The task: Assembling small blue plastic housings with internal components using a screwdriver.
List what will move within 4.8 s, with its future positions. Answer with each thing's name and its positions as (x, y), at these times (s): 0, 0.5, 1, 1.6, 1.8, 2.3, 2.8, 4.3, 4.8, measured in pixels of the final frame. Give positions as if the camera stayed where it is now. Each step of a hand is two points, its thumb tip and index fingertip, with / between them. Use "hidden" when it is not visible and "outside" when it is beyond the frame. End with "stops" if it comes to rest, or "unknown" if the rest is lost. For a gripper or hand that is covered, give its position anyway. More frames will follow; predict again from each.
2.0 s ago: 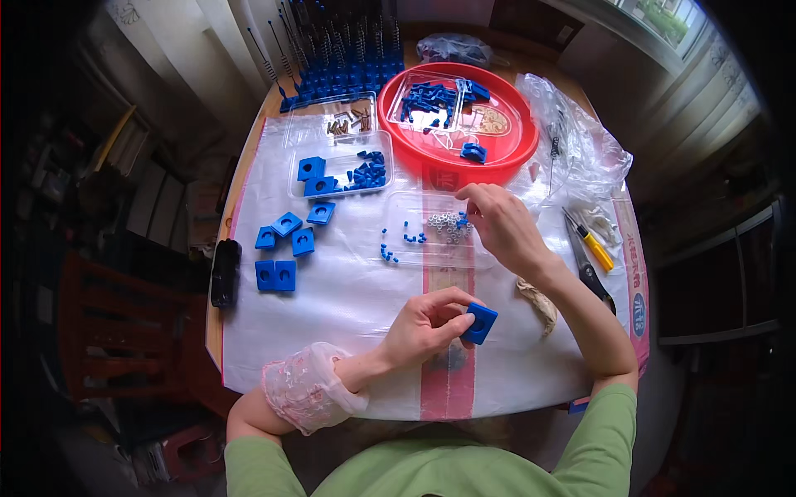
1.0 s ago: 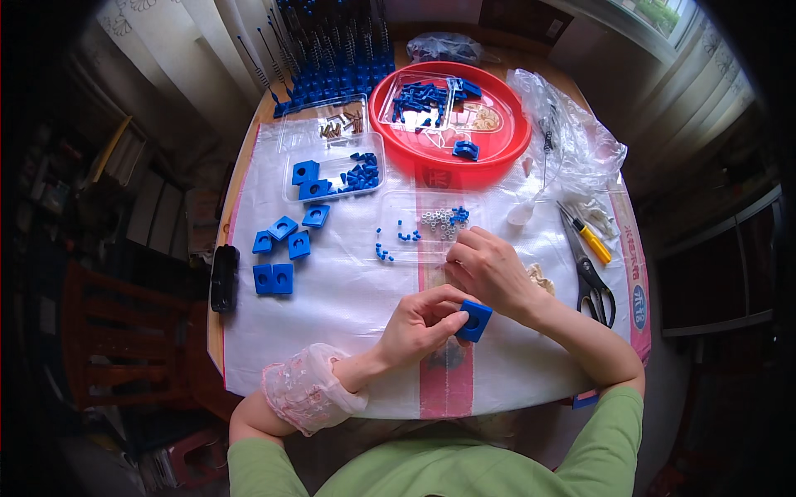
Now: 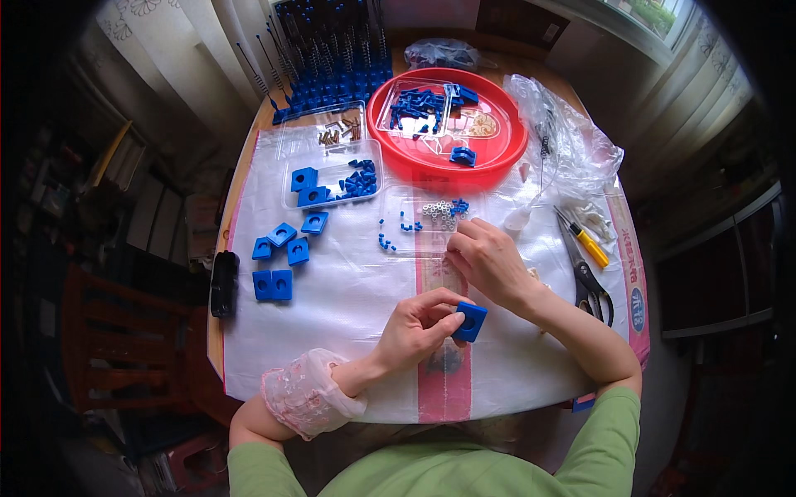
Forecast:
blue plastic housing: (469, 322) (460, 306) (455, 298) (455, 304) (454, 304) (456, 302) (459, 304) stops
left hand: (461, 318)/(472, 306) (449, 304)/(459, 292) (445, 294)/(453, 281) (445, 297)/(455, 287) (445, 297)/(456, 287) (448, 294)/(457, 284) (452, 297)/(460, 286) stops
right hand: (451, 254)/(460, 252) (471, 264)/(468, 258) (466, 297)/(452, 299) (463, 308)/(451, 306) (463, 307)/(452, 304) (465, 306)/(453, 303) (469, 307)/(457, 304) stops

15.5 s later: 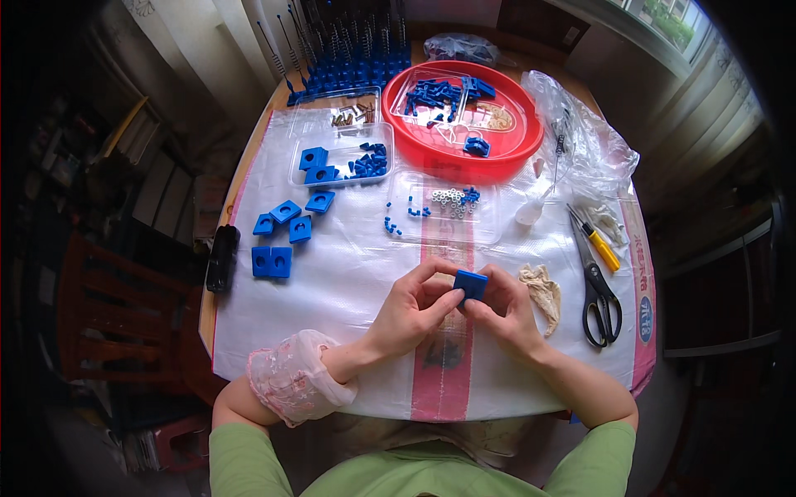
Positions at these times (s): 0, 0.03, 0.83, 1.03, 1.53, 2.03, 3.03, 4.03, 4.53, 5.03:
blue plastic housing: (469, 286) (469, 286) (460, 289) (461, 296) (471, 289) (463, 288) (444, 255) (349, 242) stops
left hand: (459, 297)/(463, 275) (459, 298)/(464, 275) (450, 292)/(455, 262) (447, 295)/(458, 266) (456, 284)/(460, 268) (447, 278)/(460, 274) (438, 259)/(437, 225) (346, 237)/(341, 219) (347, 249)/(348, 229) (302, 223)/(300, 207)
right hand: (464, 304)/(468, 293) (465, 304)/(468, 293) (454, 318)/(459, 263) (456, 322)/(457, 268) (462, 309)/(469, 267) (458, 311)/(467, 268) (473, 299)/(489, 256) (465, 302)/(472, 267) stops

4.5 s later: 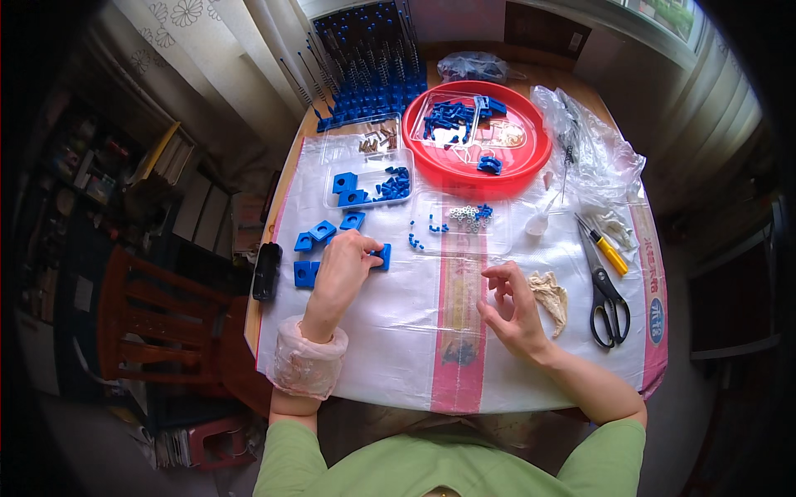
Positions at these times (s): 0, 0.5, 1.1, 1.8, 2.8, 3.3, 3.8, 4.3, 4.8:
blue plastic housing: (352, 221) (352, 221) (357, 222) (360, 226) (369, 233) stops
left hand: (378, 262)/(378, 244) (337, 241)/(335, 227) (354, 235)/(354, 216) (354, 225)/(356, 215) (359, 230)/(352, 232) (361, 239)/(364, 223) (336, 255)/(340, 235) (341, 242)/(352, 235) (342, 247)/(342, 242)
right hand: (479, 305)/(484, 276) (479, 305)/(485, 275) (478, 304)/(482, 278) (479, 303)/(480, 282) (479, 306)/(476, 298) stops

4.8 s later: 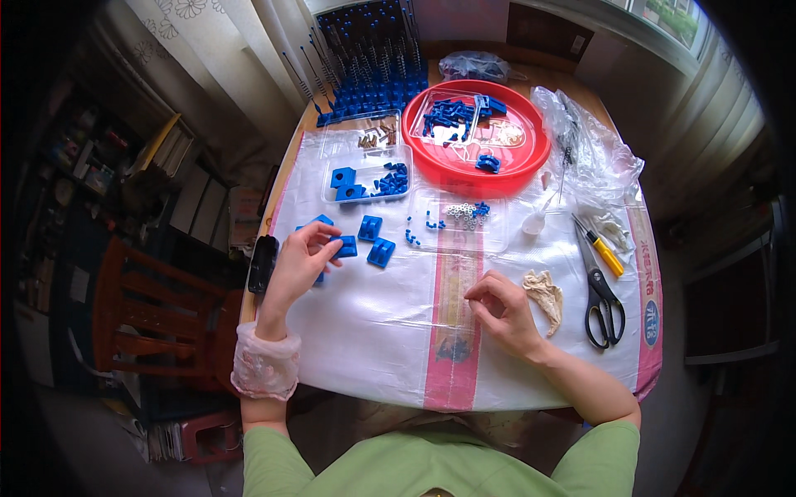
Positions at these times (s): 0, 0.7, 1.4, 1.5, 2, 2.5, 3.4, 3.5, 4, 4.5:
blue plastic housing: (369, 229) (369, 229) (369, 229) (372, 224) (384, 227) stops
blue plastic housing: (345, 246) (351, 252) (363, 256) stops
left hand: (339, 241)/(339, 236) (349, 257)/(339, 252) (349, 233)/(359, 214) (355, 232)/(364, 215) (373, 243)/(381, 224) (378, 270)/(387, 246) (365, 232)/(375, 214) (371, 231)/(381, 214) (332, 212)/(335, 198) (322, 230)/(320, 213)

